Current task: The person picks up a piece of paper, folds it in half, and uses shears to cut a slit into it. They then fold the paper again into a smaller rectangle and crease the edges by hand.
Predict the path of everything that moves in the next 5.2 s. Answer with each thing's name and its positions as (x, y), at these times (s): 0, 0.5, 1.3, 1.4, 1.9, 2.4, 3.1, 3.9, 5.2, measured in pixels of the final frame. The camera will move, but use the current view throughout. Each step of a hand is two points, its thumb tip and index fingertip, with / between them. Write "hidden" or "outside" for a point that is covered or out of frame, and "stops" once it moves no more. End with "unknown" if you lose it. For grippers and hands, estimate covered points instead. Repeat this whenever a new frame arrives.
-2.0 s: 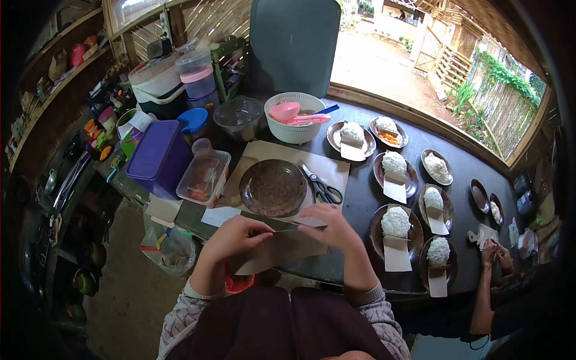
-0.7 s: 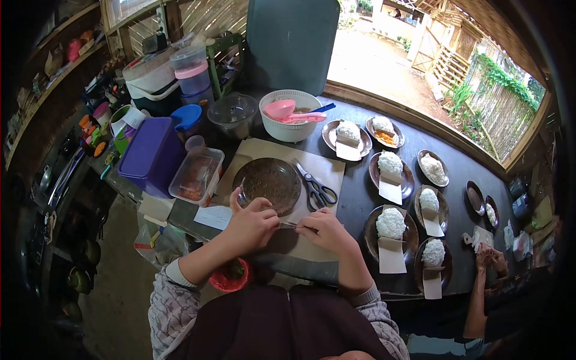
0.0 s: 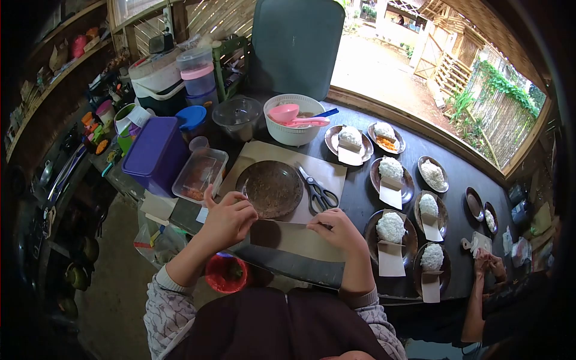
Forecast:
brown paper sheet: (292, 238) (311, 199) (342, 195) (339, 197) (327, 191) (330, 199) (327, 193) (340, 179) (330, 190)
left hand: (254, 218)/(252, 217) (258, 197)/(253, 194) (334, 181)/(334, 179) (329, 180)/(325, 181) (322, 176)/(332, 182) (326, 181)/(330, 189) (311, 167)/(320, 167) (318, 185)/(313, 194) (303, 162)/(303, 174)
right hand: (311, 225)/(314, 224) (333, 199)/(334, 199) (341, 198)/(339, 190) (353, 197)/(342, 190) (330, 198)/(329, 185) (348, 190)/(326, 189) (340, 194)/(346, 177) (361, 188)/(361, 181) (355, 190)/(353, 186)

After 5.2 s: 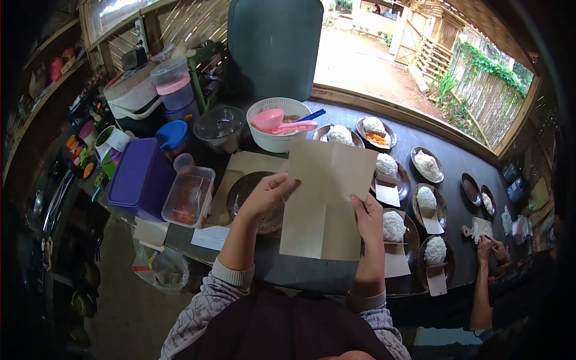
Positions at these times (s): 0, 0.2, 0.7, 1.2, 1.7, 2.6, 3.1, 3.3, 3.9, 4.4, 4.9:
brown paper sheet: (327, 200) (336, 189) (326, 176) (307, 165) (291, 156) (266, 143) (251, 140) (246, 137) (254, 123) (251, 131) (272, 137)
black-handled shears: (299, 179) (299, 179) (299, 179) (299, 179) (299, 179) (319, 207) (331, 192) (322, 197) (301, 220) (291, 217) (285, 206)
left hand: (295, 174)/(296, 187) (312, 188)/(307, 202) (303, 179)/(301, 192) (286, 169)/(287, 181) (273, 162)/(275, 173) (249, 156)/(255, 162) (235, 153)/(239, 151) (233, 151)/(238, 149) (237, 143)/(244, 141) (236, 150)/(240, 150) (253, 153)/(260, 158)
right hand: (352, 196)/(350, 192) (360, 192)/(360, 183) (342, 203)/(341, 198) (346, 194)/(343, 196) (316, 216)/(325, 204) (324, 211)/(323, 211) (331, 210)/(321, 207) (326, 215)/(319, 220) (314, 244)/(313, 239) (307, 239)/(308, 236) (303, 235)/(296, 224)

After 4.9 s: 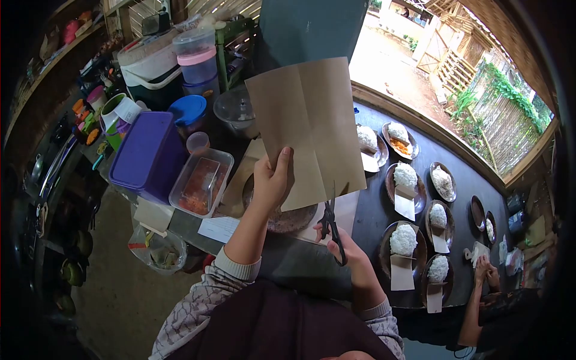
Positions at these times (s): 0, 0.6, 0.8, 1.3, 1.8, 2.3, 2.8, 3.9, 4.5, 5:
right hand: (327, 243)/(317, 227) (325, 243)/(317, 227) (324, 243)/(317, 227) (323, 244)/(318, 227) (325, 242)/(319, 229) (324, 241)/(322, 231) (324, 242)/(323, 232) (321, 239)/(324, 235) stops

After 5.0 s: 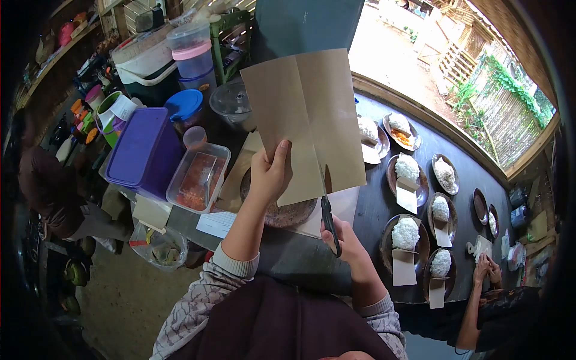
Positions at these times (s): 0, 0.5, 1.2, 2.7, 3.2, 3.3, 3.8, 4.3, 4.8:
brown paper sheet: (308, 124) (308, 124) (307, 124) (319, 132) (318, 131) (318, 130) (316, 130) (333, 140) (335, 140)
left hand: (284, 140)/(290, 148) (285, 140)/(290, 148) (284, 139)/(290, 145) (294, 146)/(298, 154) (292, 146)/(297, 152) (293, 145)/(296, 152) (292, 146)/(296, 152) (307, 153)/(307, 166) (310, 155)/(309, 167)

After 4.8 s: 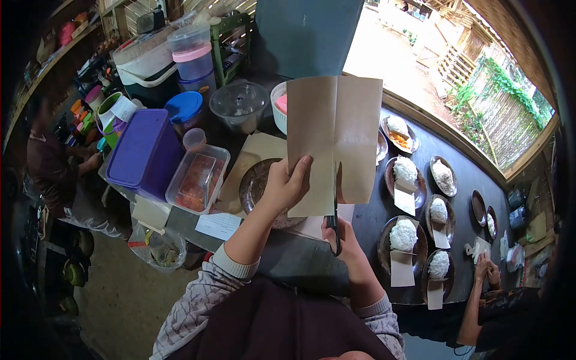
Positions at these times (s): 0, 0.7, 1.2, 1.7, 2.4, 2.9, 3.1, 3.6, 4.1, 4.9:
brown paper sheet: (333, 142) (331, 142) (332, 142) (347, 152) (345, 152) (344, 151) (344, 151) (327, 155) (326, 155) (341, 168)
left hand: (308, 157)/(307, 169) (306, 154)/(306, 167) (307, 156)/(308, 166) (321, 165)/(318, 177) (318, 165)/(319, 172) (318, 165)/(319, 170) (318, 165)/(318, 171) (306, 154)/(309, 164) (304, 152)/(304, 166) (321, 167)/(320, 170)
right hand: (322, 228)/(326, 228) (320, 225)/(327, 228) (320, 224)/(327, 227) (328, 225)/(323, 211) (325, 222)/(324, 212) (326, 220)/(327, 218) (326, 219)/(327, 217) (320, 223)/(326, 218) (321, 229)/(322, 225) (326, 225)/(323, 209)

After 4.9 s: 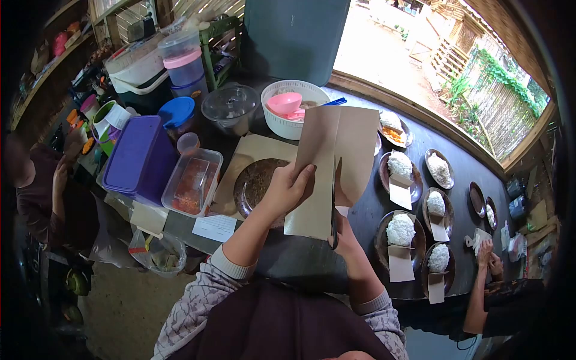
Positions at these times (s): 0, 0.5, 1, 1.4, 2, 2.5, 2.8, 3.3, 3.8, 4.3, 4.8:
brown paper sheet: (331, 165) (332, 165) (334, 166) (332, 165) (332, 165) (331, 165) (330, 164) (331, 165) (342, 175) stops
black-handled shears: (333, 205) (334, 206) (335, 205) (334, 204) (333, 202) (333, 202) (332, 201) (333, 201) (343, 200) stops
left hand: (312, 165)/(311, 169) (312, 165)/(311, 169) (312, 166)/(312, 171) (311, 166)/(311, 170) (312, 165)/(310, 171) (311, 164)/(310, 172) (312, 164)/(310, 172) (313, 165)/(312, 170) (323, 175)/(321, 182) stops
right hand: (319, 222)/(317, 207) (321, 224)/(317, 205) (320, 223)/(320, 200) (318, 220)/(320, 200) (319, 219)/(321, 198) (322, 217)/(323, 199) (322, 217)/(321, 202) (321, 217)/(322, 201) (325, 218)/(327, 198) (328, 216)/(327, 199) (326, 221)/(330, 196)

